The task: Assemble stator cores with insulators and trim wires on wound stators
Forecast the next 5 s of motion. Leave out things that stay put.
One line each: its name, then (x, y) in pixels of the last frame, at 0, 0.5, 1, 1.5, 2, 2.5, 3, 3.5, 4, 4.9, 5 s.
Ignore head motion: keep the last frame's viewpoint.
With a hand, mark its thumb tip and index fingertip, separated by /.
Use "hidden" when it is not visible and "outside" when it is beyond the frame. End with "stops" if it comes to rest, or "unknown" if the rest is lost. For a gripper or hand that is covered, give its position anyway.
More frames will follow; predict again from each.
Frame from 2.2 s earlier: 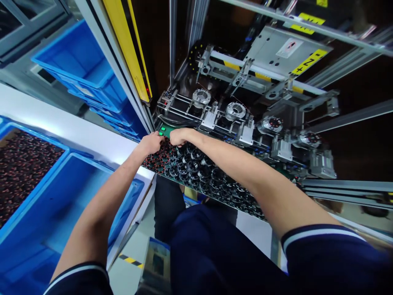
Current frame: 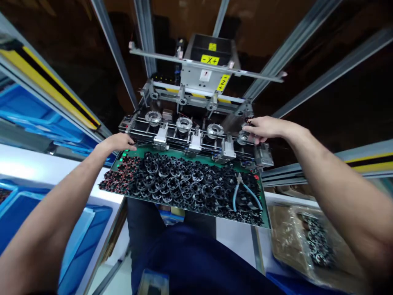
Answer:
bare steel stator core with black insulator: hidden hidden hidden (136, 183) (142, 170) (160, 129) (163, 128) (177, 186) (186, 216) (164, 134) (162, 127)
bare steel stator core with black insulator: hidden hidden hidden (159, 180) (178, 173) (200, 139) (202, 139) (220, 191) (221, 216) (205, 144) (204, 135)
copper-wound stator: (247, 129) (137, 150) (134, 155) hidden hidden hidden hidden hidden hidden hidden hidden
right hand: (243, 130)/(241, 135) (139, 155)/(142, 155) (132, 161)/(134, 158) (160, 192)/(159, 188) (174, 175)/(175, 169) (194, 142)/(199, 134) (193, 145)/(201, 136) (225, 188)/(205, 161) (225, 226)/(213, 182) (197, 151)/(205, 138) (195, 141)/(204, 130)

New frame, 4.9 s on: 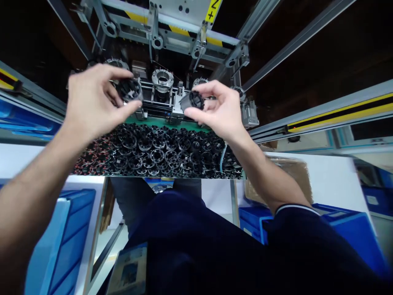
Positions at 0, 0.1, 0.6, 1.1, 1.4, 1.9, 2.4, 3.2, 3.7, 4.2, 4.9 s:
bare steel stator core with black insulator: (130, 88) (127, 81) (127, 88) (110, 136) (103, 181) (103, 168) (103, 114) (116, 68) (115, 64) stops
bare steel stator core with black insulator: (193, 101) (189, 90) (182, 98) (166, 66) (163, 74) stops
bare steel stator core with black insulator: hidden hidden hidden hidden hidden hidden hidden hidden hidden (124, 142) (180, 99)
bare steel stator core with black insulator: hidden hidden hidden hidden hidden hidden hidden hidden hidden (143, 144) (222, 105)
left hand: (151, 107)/(130, 78) (145, 96)/(126, 75) (140, 97)/(130, 81) (119, 144)/(104, 131) (107, 186)/(99, 177) (84, 172)/(108, 164) (83, 158)/(106, 149) (59, 186)/(81, 179) (104, 171)/(101, 164) (134, 146)/(133, 147) (188, 109)/(179, 95)
right hand: (182, 112)/(190, 93) (178, 100)/(188, 85) (176, 104)/(182, 94) (159, 73)/(162, 55) (160, 87)/(159, 70) (158, 107)/(156, 73) (94, 125)/(90, 107) (113, 76)/(109, 61) (109, 103)/(106, 84) (141, 149)/(139, 140) (216, 110)/(220, 102)

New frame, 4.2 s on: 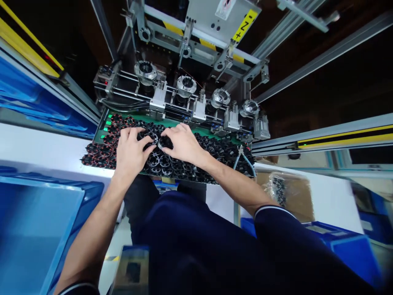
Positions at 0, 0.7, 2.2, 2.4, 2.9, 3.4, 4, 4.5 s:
bare steel stator core with black insulator: (146, 138) (202, 105) (238, 128) (214, 103) (205, 102) (207, 155) (176, 168) (222, 168)
bare steel stator core with black insulator: (165, 143) (234, 116) (247, 130) (260, 103) (236, 113) (263, 95) (254, 100) (247, 105)
left hand: (156, 144)/(153, 144) (208, 115)/(201, 101) (250, 137)/(237, 119) (221, 113)/(215, 97) (211, 110)/(207, 98) (212, 160)/(203, 144) (176, 177)/(173, 160) (228, 166)/(215, 162)
right hand: (161, 147)/(160, 139) (234, 119)/(238, 112) (278, 137)/(262, 119) (257, 114)/(264, 97) (238, 117)/(241, 108) (263, 100)/(271, 86) (255, 109)/(257, 96) (245, 127)/(247, 105)

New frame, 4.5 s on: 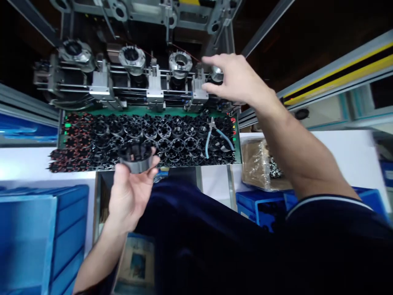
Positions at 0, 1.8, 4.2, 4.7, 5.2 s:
bare steel stator core with black insulator: (138, 157) (178, 57) stops
copper-wound stator: hidden hidden hidden (130, 223) (145, 213)
right hand: (198, 97)/(195, 67) (180, 89)/(176, 53) (225, 148)/(230, 142) (226, 148)/(231, 143) (215, 130)/(216, 127)

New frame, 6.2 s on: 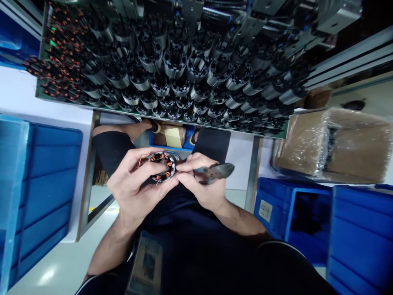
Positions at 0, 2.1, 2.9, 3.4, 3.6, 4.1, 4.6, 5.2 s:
wire cutters with light blue handles: (212, 171) (178, 176) (175, 151) (170, 156) (172, 161) (178, 177) (182, 167) (195, 168)
copper-wound stator: (162, 167) hidden outside outside outside stops
copper-wound stator: hidden hidden (47, 78) (47, 78) (47, 78) (36, 81) (71, 112) (141, 174)
right hand: (173, 177)/(173, 173) (172, 181)/(162, 177) (175, 151)/(170, 150) (168, 157)/(162, 154) (167, 160)/(161, 157) (173, 176)/(165, 175) (173, 168)/(169, 168) (149, 178)/(148, 172)

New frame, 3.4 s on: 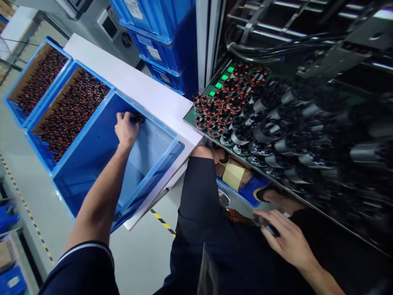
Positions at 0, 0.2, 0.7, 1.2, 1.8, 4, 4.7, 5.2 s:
wire cutters with light blue handles: (265, 224) (276, 239) (283, 274) (311, 278) hidden outside (265, 241) (249, 236)
copper-wound stator: (200, 103) (200, 103) (192, 104) (222, 148) outside (290, 258) (132, 127) (135, 126)
left hand: (137, 124)/(133, 118) (129, 113)/(124, 108) (194, 112)/(196, 105) unknown
right hand: (263, 223)/(255, 213) (267, 231)/(259, 222) (275, 265)/(264, 254) (298, 269)/(281, 256) outside outside/(292, 285) (254, 238)/(244, 229) (242, 234)/(232, 223)

